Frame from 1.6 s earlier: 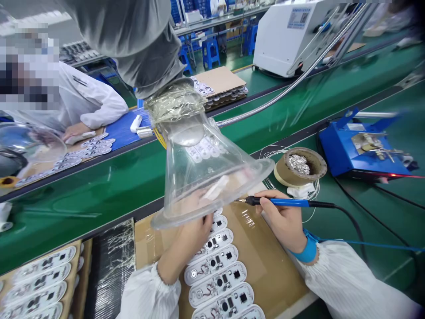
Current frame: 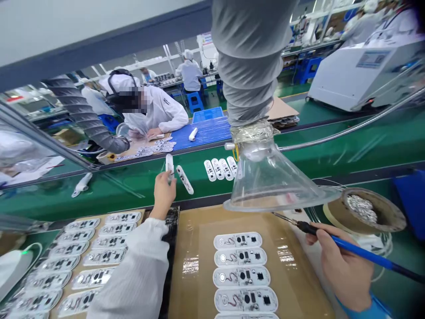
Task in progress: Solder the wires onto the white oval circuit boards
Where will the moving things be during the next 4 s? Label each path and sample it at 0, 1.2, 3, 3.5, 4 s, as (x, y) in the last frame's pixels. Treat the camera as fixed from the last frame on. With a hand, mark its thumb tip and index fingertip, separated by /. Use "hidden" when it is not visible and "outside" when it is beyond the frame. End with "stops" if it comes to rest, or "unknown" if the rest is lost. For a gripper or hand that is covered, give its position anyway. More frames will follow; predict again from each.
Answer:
blue soldering iron: (330, 238) hidden hidden hidden (340, 240)
white plastic handle housing: (169, 166) (117, 184) stops
white oval circuit board: (185, 180) (136, 180) stops
white oval circuit board: (210, 170) (195, 175) (232, 217) stops
white oval circuit board: (218, 168) (201, 172) (236, 229) stops
white oval circuit board: (226, 168) (226, 168) (226, 168) (175, 180) (172, 178)
white oval circuit board: (233, 166) (233, 166) (233, 166) (233, 166) (178, 173)
left hand: (175, 180)/(175, 174) (201, 170)/(198, 166) (198, 183)/(199, 181) (183, 175)/(180, 171) (179, 170)/(175, 166)

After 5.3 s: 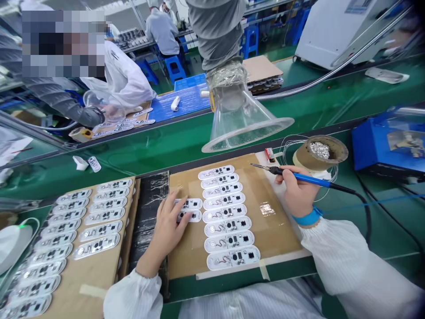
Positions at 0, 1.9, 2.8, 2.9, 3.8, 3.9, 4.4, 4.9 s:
blue soldering iron: (292, 175) (290, 188) (291, 189) (292, 191) (292, 173) (292, 170) (290, 174) (290, 173)
white oval circuit board: (187, 216) (180, 237) (180, 237) (180, 237) (185, 240) (187, 237) (187, 231) (181, 229)
white oval circuit board: (189, 205) (180, 223) (180, 223) (180, 223) (184, 225) (187, 223) (187, 218) (181, 215)
left hand: (187, 211)/(187, 199) (235, 260)/(245, 241) (239, 260)/(249, 239) (238, 261)/(249, 240) (177, 242)/(180, 224) (184, 240)/(189, 223) (181, 234)/(188, 219) (170, 224)/(170, 222)
right hand: (284, 170)/(280, 169) (281, 184)/(277, 179) (282, 185)/(280, 181) (282, 186)/(280, 182) unknown

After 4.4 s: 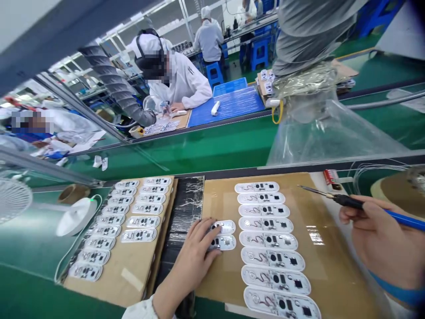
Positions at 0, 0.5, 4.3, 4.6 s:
left hand: (211, 245)/(220, 230) (203, 232)/(202, 229) unknown
right hand: (353, 202)/(352, 199) (360, 204)/(357, 200) (366, 196)/(352, 194) (366, 194)/(349, 191)

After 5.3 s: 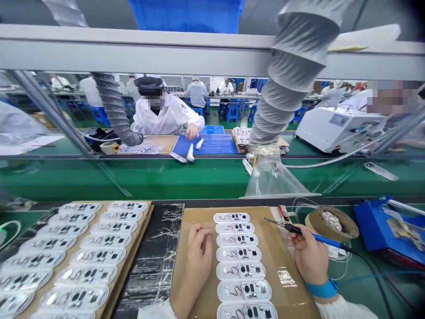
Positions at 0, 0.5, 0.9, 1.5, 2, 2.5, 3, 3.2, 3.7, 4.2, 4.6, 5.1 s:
blue soldering iron: (309, 235) (304, 233) (308, 234) (313, 235) (311, 234) (312, 234) (313, 226) (310, 217) (293, 214) (291, 215) stops
white plastic handle housing: (248, 166) (248, 166) (248, 166) (228, 166) (211, 216) (212, 213) (242, 189) (255, 192) stops
left hand: (206, 236)/(214, 237) (206, 237)/(213, 239) (236, 170)/(235, 174) (226, 165)/(222, 165) (195, 232)/(199, 233) (202, 228)/(204, 231) (230, 201)/(225, 210) (245, 206)/(244, 212) (239, 214)/(243, 216) (243, 212)/(246, 214) (242, 213)/(245, 215) (244, 211)/(249, 213)
right hand: (300, 226)/(294, 226) (297, 227)/(293, 227) (301, 226)/(296, 227) (302, 225)/(297, 226) (302, 225)/(297, 225) (303, 225)/(297, 225) (307, 219)/(299, 220) (300, 210)/(295, 213) (282, 207)/(281, 216) (279, 209)/(279, 210) (278, 210)/(277, 213) (278, 209)/(276, 214)

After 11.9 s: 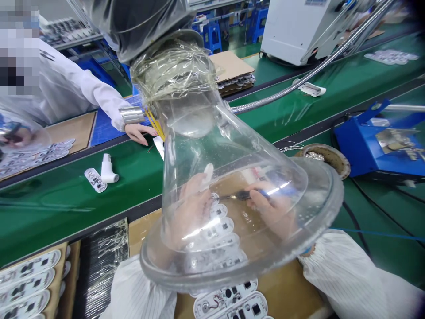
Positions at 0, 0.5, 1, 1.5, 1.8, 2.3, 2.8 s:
blue soldering iron: (264, 193) (272, 190) (290, 190) (280, 193) (281, 194) (280, 187) (277, 186)
white oval circuit board: (205, 202) (205, 202) (182, 219) hidden hidden hidden hidden
right hand: (250, 190)/(251, 201) (258, 186)/(255, 190) (266, 183)/(262, 187) (265, 188)/(261, 187) (264, 188)/(261, 188) (268, 181)/(262, 185) (264, 182)/(259, 185)

